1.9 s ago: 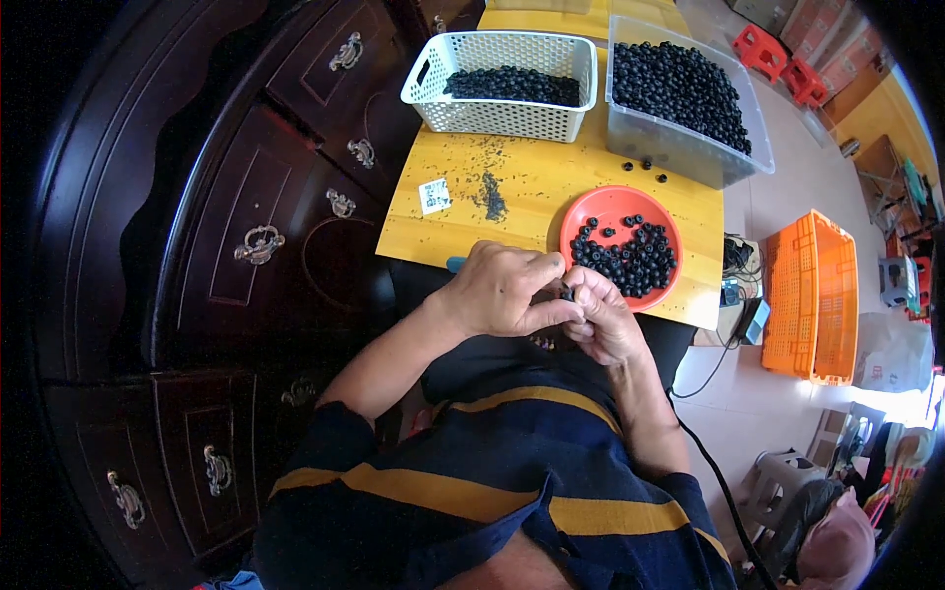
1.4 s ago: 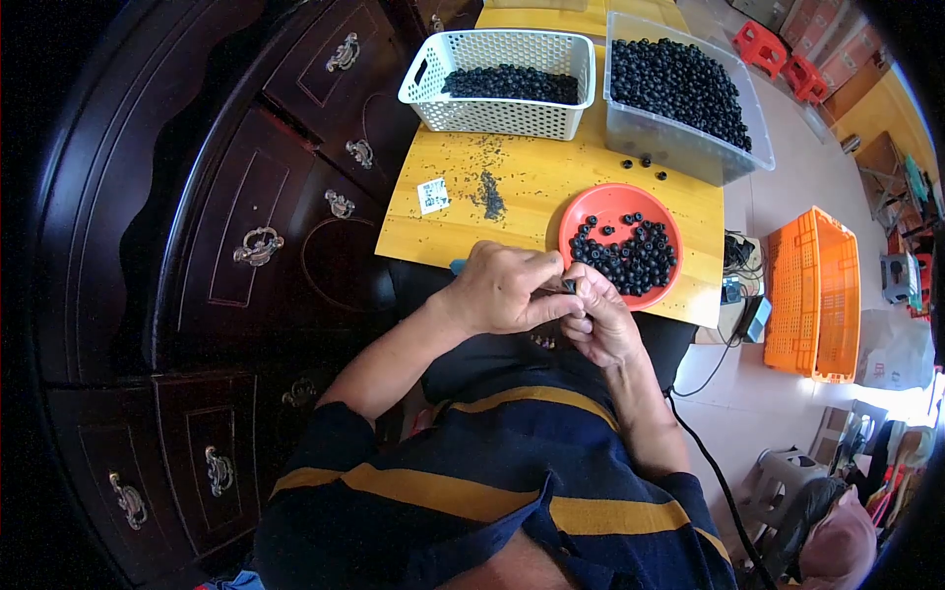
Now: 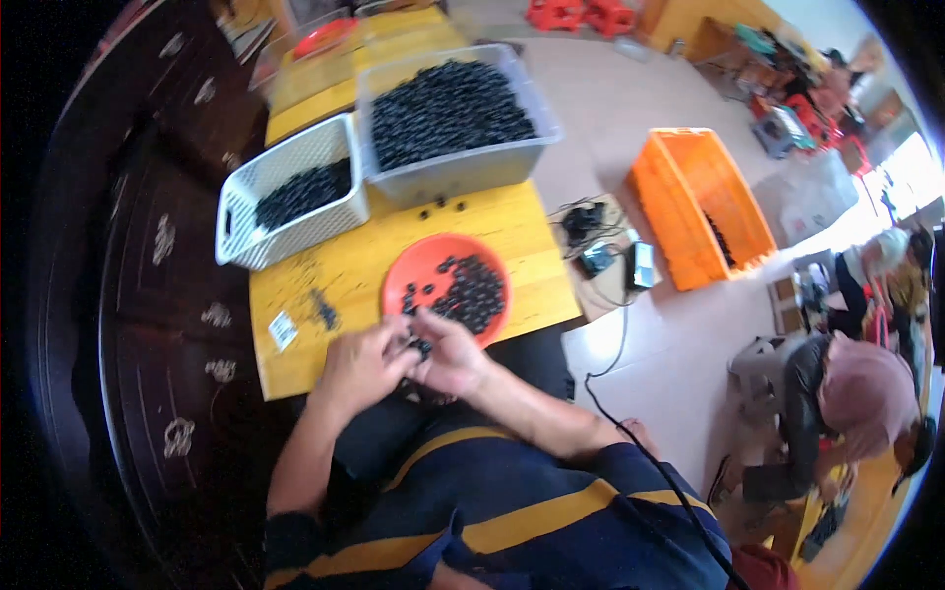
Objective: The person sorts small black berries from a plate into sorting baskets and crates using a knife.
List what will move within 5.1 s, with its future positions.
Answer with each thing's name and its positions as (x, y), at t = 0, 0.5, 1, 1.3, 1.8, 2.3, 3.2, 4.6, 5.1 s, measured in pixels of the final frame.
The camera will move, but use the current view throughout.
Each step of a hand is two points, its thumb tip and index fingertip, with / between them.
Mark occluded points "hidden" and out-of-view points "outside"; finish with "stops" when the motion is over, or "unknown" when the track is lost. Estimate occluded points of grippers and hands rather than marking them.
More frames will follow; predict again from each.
knife with blue handle: (305, 294) (344, 391) hidden hidden hidden hidden (334, 351) (312, 209) (395, 329)
handful of black berries: (419, 348) (428, 349) hidden hidden hidden hidden hidden (442, 347) hidden
small black berry: hidden hidden (418, 327) (410, 332) (422, 336) (437, 327) (437, 326) hidden hidden
left hand: (413, 352)/(403, 335) (423, 366)/(422, 344) (413, 336)/(404, 325) (411, 342)/(402, 330) (422, 346)/(415, 331) (419, 327)/(415, 327) (452, 336)/(418, 325) (327, 220)/(310, 220) (410, 335)/(403, 319)
right hand: (423, 308)/(399, 319) (422, 315)/(400, 317) (438, 311)/(428, 324) (427, 319)/(418, 334) (433, 318)/(433, 336) (446, 311)/(437, 328) (443, 305)/(440, 322) (429, 319)/(407, 325) (430, 309)/(411, 320)

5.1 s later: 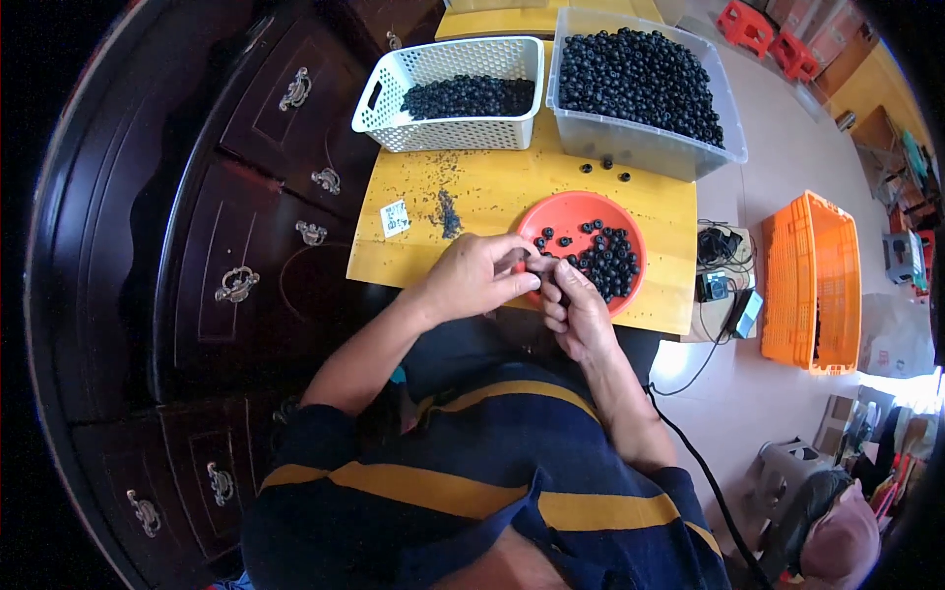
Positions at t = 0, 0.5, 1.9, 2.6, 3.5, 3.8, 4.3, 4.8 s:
knife with blue handle: (520, 267) hidden hidden (440, 282) (437, 278) (537, 255) (499, 183) (445, 307)
small black berry: hidden hidden (559, 282) (557, 294) (559, 283) (552, 263) hidden hidden
left hand: (532, 279)/(532, 260) (551, 319)/(563, 294) (554, 296)/(533, 270) (564, 315)/(544, 283) (558, 299)/(542, 272) (543, 268)/(535, 248) (514, 197)/(499, 185) (546, 308)/(547, 289)
right hand: (561, 263)/(537, 264) (556, 294)/(529, 266) (576, 275)/(561, 282) (574, 283)/(553, 291) (575, 271)/(561, 282) (567, 264)/(552, 273) (592, 255)/(548, 251) (582, 257)/(539, 251)

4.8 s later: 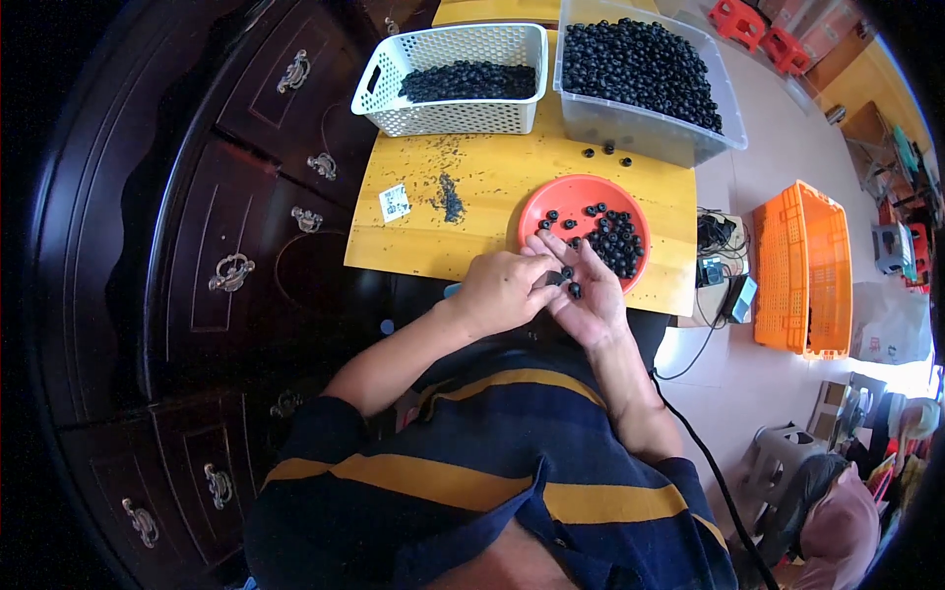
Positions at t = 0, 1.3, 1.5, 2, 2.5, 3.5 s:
knife with blue handle: (452, 291) (452, 268) (454, 266) (457, 267) (456, 259) hidden
left hand: (554, 290)/(555, 270) (575, 285)/(542, 266) (574, 283)/(542, 264) (576, 279)/(544, 267) (576, 280)/(541, 261) (543, 207)/(527, 197)
right hand: (589, 238)/(546, 233) (575, 254)/(567, 268) (576, 256)/(569, 268) (582, 254)/(578, 267) (577, 252)/(569, 264) (571, 252)/(555, 260)

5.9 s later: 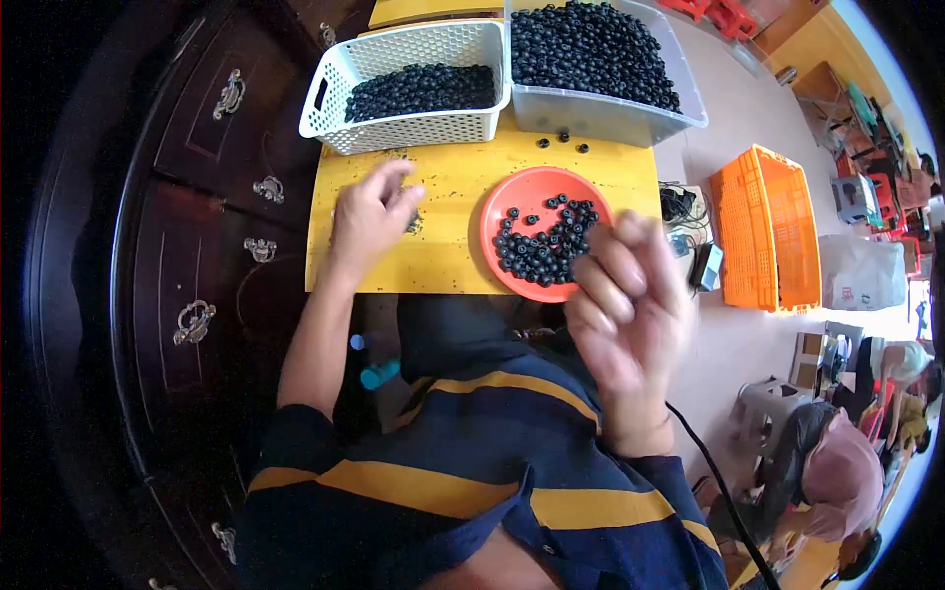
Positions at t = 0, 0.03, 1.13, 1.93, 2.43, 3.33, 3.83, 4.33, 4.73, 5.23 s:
knife with blue handle: hidden hidden hidden hidden (433, 282) (425, 281) (427, 269) (512, 252) (452, 114) (447, 284)
small black berry: hidden hidden hidden (552, 274) (554, 295) (542, 291) (538, 284) hidden hidden hidden
left hand: (402, 176)/(392, 154) (415, 194)/(407, 173) (540, 289)/(535, 274) (545, 286)/(535, 279) (568, 319)/(530, 285) (555, 311)/(525, 287) (547, 304)/(515, 284) (520, 259)/(509, 243) (468, 131)/(453, 111) (555, 287)/(555, 264)
right hand: (669, 221)/(631, 211) (644, 221)/(606, 212) (557, 264)/(527, 261) (568, 269)/(558, 275) (574, 283)/(550, 283) (558, 280)/(547, 288) (554, 272)/(549, 282) (551, 259)/(537, 278) (589, 245)/(546, 243) (590, 245)/(542, 239)

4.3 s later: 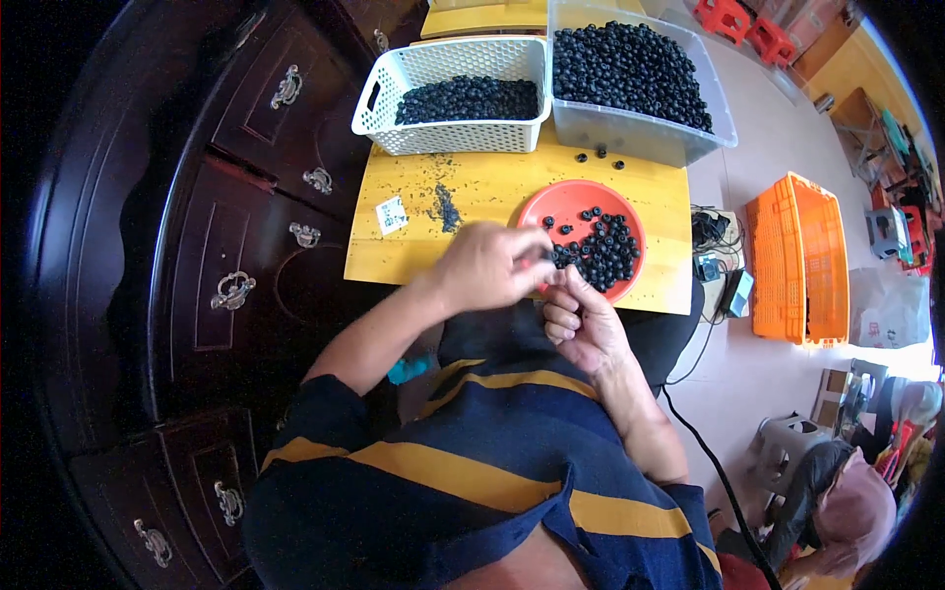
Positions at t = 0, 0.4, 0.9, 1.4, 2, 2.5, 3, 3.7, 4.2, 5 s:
knife with blue handle: (540, 255) (492, 123) (479, 281) (585, 277) (479, 270) (470, 265) (476, 259) (476, 265) (474, 261) (467, 266)
small black berry: hidden (585, 286) (588, 283) (591, 279) (587, 266) (594, 268) (586, 285) (583, 283) (587, 278) (577, 279)
left hand: (548, 262)/(539, 247) (506, 140)/(493, 120) (580, 293)/(582, 272) (582, 286)/(578, 273) (575, 280)/(579, 257) (582, 283)/(563, 260) (593, 308)/(567, 270) (594, 303)/(562, 278) (593, 297)/(559, 270) (586, 296)/(556, 273)
right hand: (578, 266)/(563, 283) (616, 255)/(575, 251) (617, 255)/(571, 247) (629, 257)/(577, 242) (596, 270)/(589, 254) (601, 271)/(594, 263) (604, 276)/(588, 274) (605, 272)/(585, 279) (605, 270)/(583, 271) (596, 268)/(575, 268)

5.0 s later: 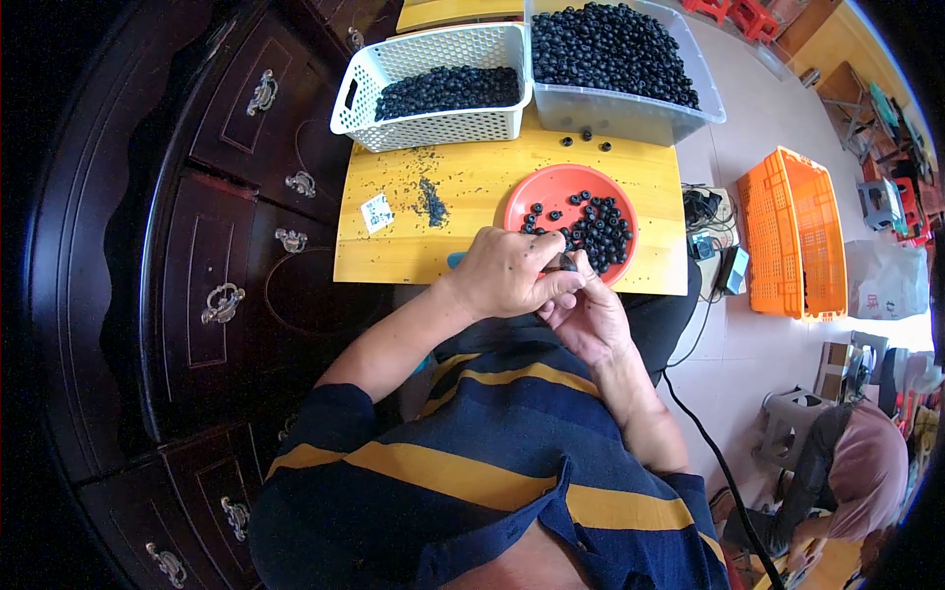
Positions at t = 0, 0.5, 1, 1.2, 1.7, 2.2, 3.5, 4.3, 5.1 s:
knife with blue handle: (456, 260) (457, 253) (446, 242) (444, 243) hidden hidden (436, 261) stops
small black berry: (570, 265) (568, 259) (557, 264) (553, 261) hidden hidden hidden (547, 254) (545, 260)
left hand: (581, 282)/(548, 261) (575, 278)/(543, 261) (562, 283)/(536, 260) (557, 281)/(535, 260) (550, 261)/(535, 255) (549, 260)/(541, 231) (549, 258)/(549, 245) (523, 256)/(526, 246) (513, 251)/(523, 244)
right hand: (590, 253)/(568, 255) (585, 257)/(563, 260) (573, 251)/(557, 263) (568, 251)/(554, 266) (568, 243)/(554, 256) (573, 227)/(553, 230) (559, 244)/(537, 237) stops

